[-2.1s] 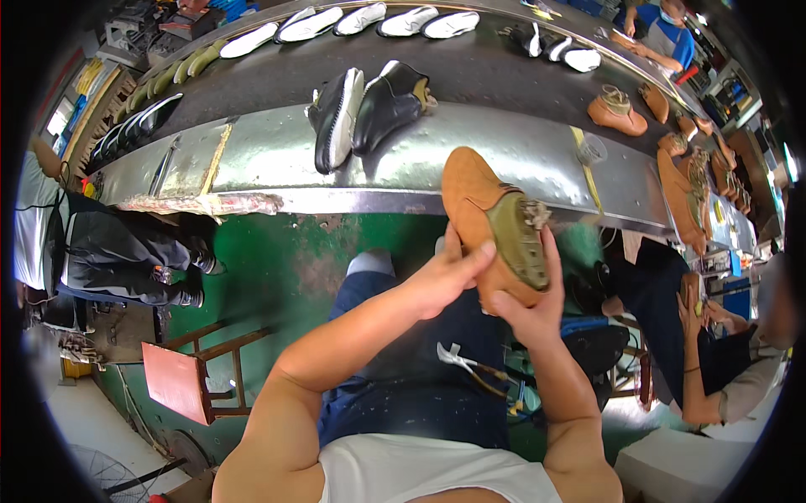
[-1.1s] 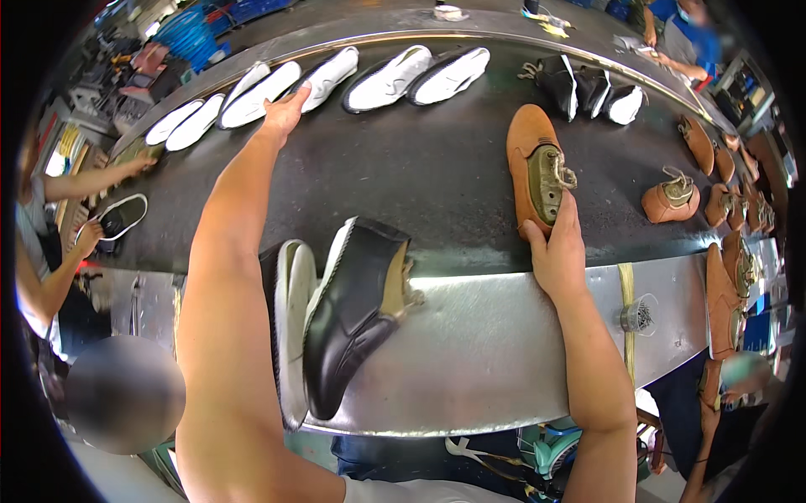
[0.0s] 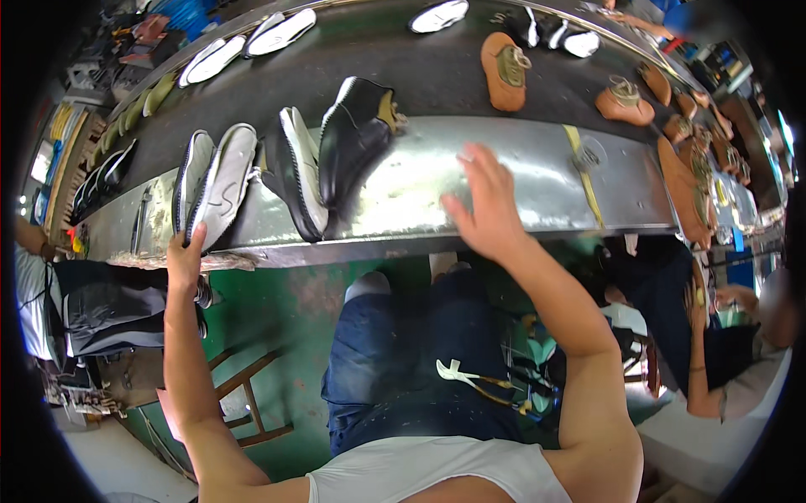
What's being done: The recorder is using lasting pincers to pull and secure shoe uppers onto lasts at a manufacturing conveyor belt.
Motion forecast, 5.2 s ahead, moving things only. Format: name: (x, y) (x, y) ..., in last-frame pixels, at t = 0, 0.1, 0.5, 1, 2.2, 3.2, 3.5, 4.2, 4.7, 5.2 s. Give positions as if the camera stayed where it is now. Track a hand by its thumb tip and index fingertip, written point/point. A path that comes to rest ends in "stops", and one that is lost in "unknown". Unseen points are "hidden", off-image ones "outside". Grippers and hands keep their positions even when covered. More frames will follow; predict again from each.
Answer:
black shoe with white insole on last: (356, 136) (356, 136) (364, 121) (397, 355) (429, 387) (438, 382) (445, 383) (449, 360) (451, 359) (452, 354)
black shoe with S-marked white insole: (223, 185) (224, 184) (229, 208) stops
black shoe with white insole: (191, 182) (193, 183) (193, 207) stops
metal lasting pincers: (476, 381) (476, 381) (476, 381) hidden (471, 359) (475, 351) (481, 324) (509, 331) (472, 368) (476, 335)
left hand: (199, 222)/(191, 231) (212, 237)/(188, 227) (393, 350)/(380, 322) (352, 310)/(392, 279) (424, 360)/(421, 320) (439, 345)/(440, 322) (450, 347)/(452, 318) (428, 386)/(435, 337) (430, 366)/(427, 344) (434, 361)/(429, 336)
right hand: (449, 195)/(465, 155) (440, 241)/(455, 198) (326, 155)/(390, 127) (444, 412)/(442, 355) (467, 401)/(455, 398) (484, 397)/(487, 387) (482, 381)/(485, 375) (496, 375)/(503, 360) (485, 398)/(489, 385) (487, 372)/(490, 351)

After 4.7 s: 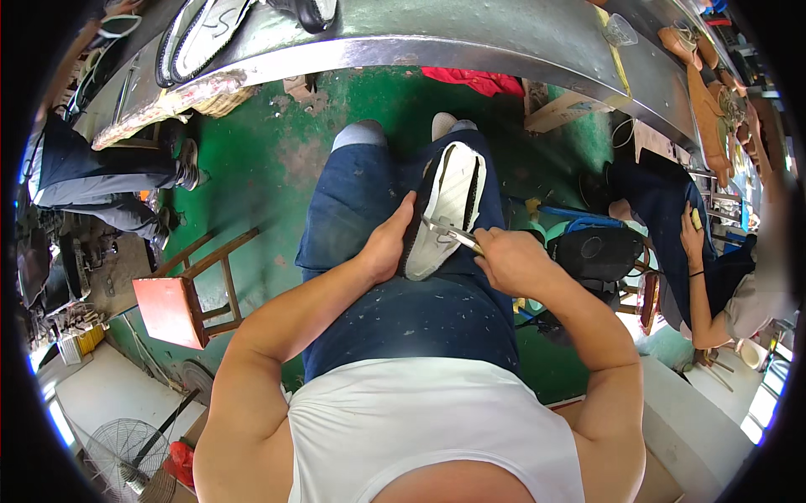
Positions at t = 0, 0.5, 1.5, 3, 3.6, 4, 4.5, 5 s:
metal lasting pincers: (463, 239) (469, 201) (483, 214) (463, 213) (480, 229) (475, 179) (470, 244) (466, 252)
left hand: (418, 212)/(417, 194) (423, 207)/(420, 179) (413, 242)/(411, 180) (418, 185)/(432, 180) (451, 186)/(450, 177) (453, 192)/(443, 183) (455, 193)/(452, 190) (444, 203)/(441, 189)
right hand: (479, 260)/(485, 244) (483, 230)/(489, 206) (479, 240)/(483, 236) (475, 240)/(487, 233) (488, 244)/(467, 249) (482, 197)/(491, 210) (485, 267)/(487, 248) (472, 277)/(477, 273)

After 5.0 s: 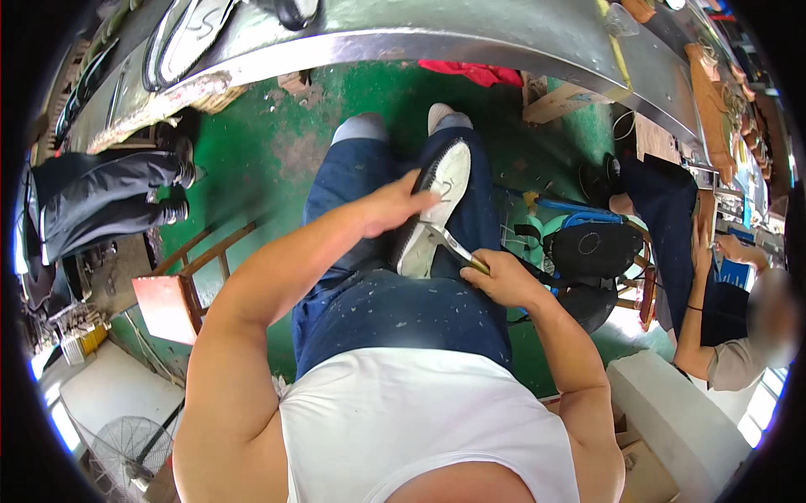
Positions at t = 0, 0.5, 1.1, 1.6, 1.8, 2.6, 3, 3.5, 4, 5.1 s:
black shoe with white insole on last: (432, 207) (437, 201) (413, 191) outside outside outside stops
black shoe with white insole and white laces: (291, 13) (291, 13) (291, 13) (291, 13) (291, 13) (311, 34) (392, 203) (392, 210) (394, 210) (425, 195)
metal lasting pincers: (458, 249) (460, 265) (491, 214) (484, 203) (486, 200) (483, 205) (461, 218) (441, 203) (435, 206) (468, 198)
left hand: (435, 200)/(433, 184) (430, 223)/(413, 173) (414, 214)/(406, 164) outside outside outside (391, 175)/(388, 121) (387, 172)/(390, 136) (388, 172)/(395, 138) (401, 193)/(417, 139)
right hand: (464, 274)/(470, 270) (476, 285)/(480, 279) (488, 228)/(480, 241) (492, 212)/(474, 225) (493, 210)/(476, 224) (482, 228)/(475, 228) (462, 258)/(455, 237) (442, 236)/(435, 236) (444, 232)/(447, 214) (452, 207)/(455, 185)

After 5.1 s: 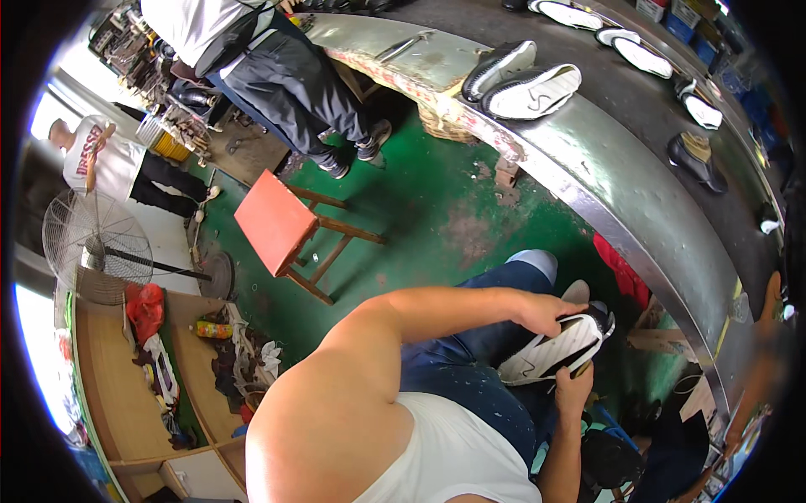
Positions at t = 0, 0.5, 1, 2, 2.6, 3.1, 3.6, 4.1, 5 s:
black shoe with white insole and white laces: (557, 347) (567, 353) (567, 352) (554, 335) (573, 345) (573, 347) (562, 349) stops
metal lasting pincers: (577, 370) (580, 377) (564, 380) (545, 361) (571, 358) (600, 352) (583, 350) (555, 364) (576, 395)
left hand: (551, 335)/(584, 308) (537, 356)/(569, 339) (541, 377)/(559, 342) (537, 306)/(543, 319) (554, 335)/(566, 318) (555, 351)/(579, 331) (535, 349)/(534, 327) (529, 361)/(539, 331) (603, 315)/(593, 317)
right hand: (564, 368)/(575, 355) (567, 378)/(576, 368) (575, 402)/(580, 381) (541, 384)/(548, 373) (563, 383)/(575, 370) (587, 374)/(588, 376) (580, 367)/(581, 374) (548, 384)/(553, 383) (559, 415)/(563, 404)

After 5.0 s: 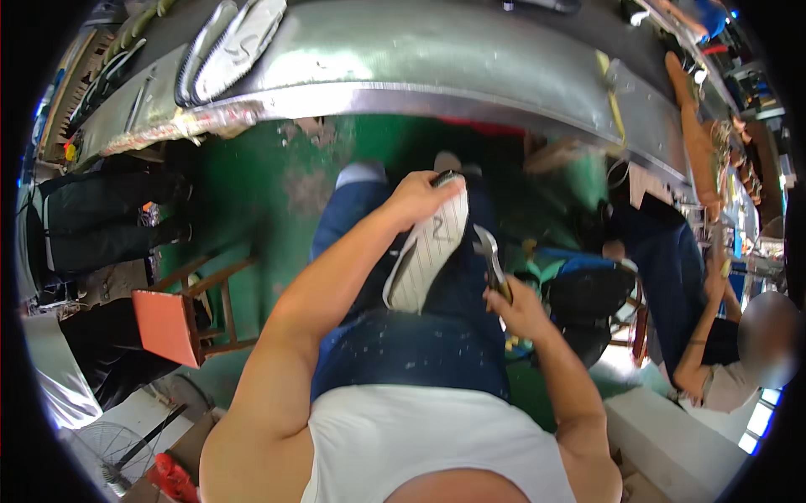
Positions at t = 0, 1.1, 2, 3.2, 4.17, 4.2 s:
black shoe with white insole and white laces: (427, 245) (439, 251) (447, 253) (445, 47) outside outside
black shoe with S-marked white insole: (239, 48) (239, 48) (239, 48) (239, 48) (271, 56) (277, 55)
metal lasting pincers: (494, 268) (490, 257) (463, 294) (485, 263) stops
left hand: (454, 181)/(450, 189) (451, 232)/(438, 218) (446, 255)/(427, 221) (417, 97)/(409, 46) (318, 20)/(315, 7) (323, 22)/(323, 7)
right hand: (491, 298)/(488, 285) (484, 269)/(480, 280) (471, 313)/(482, 316) (492, 274)/(478, 285) (487, 270)/(473, 284) (483, 275)/(474, 284)

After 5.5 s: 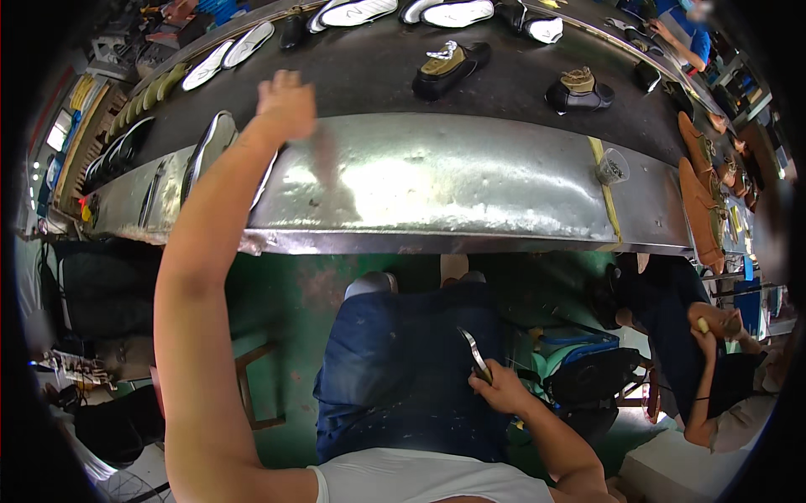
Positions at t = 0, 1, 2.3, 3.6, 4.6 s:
black shoe with white insole and white laces: (450, 70) (385, 378) (416, 378) (414, 400) (426, 428)
metal lasting pincers: (477, 357) (486, 362) (453, 366) (483, 436) (470, 465)
left hand: (319, 121)/(301, 85) (381, 347)/(382, 310) (419, 337)/(424, 308) (422, 413)/(425, 374) (429, 455)/(438, 448)
right hand: (471, 380)/(477, 373) (474, 375)/(476, 370) (451, 394)/(439, 383) (494, 447)/(480, 434) (447, 442)/(458, 435)

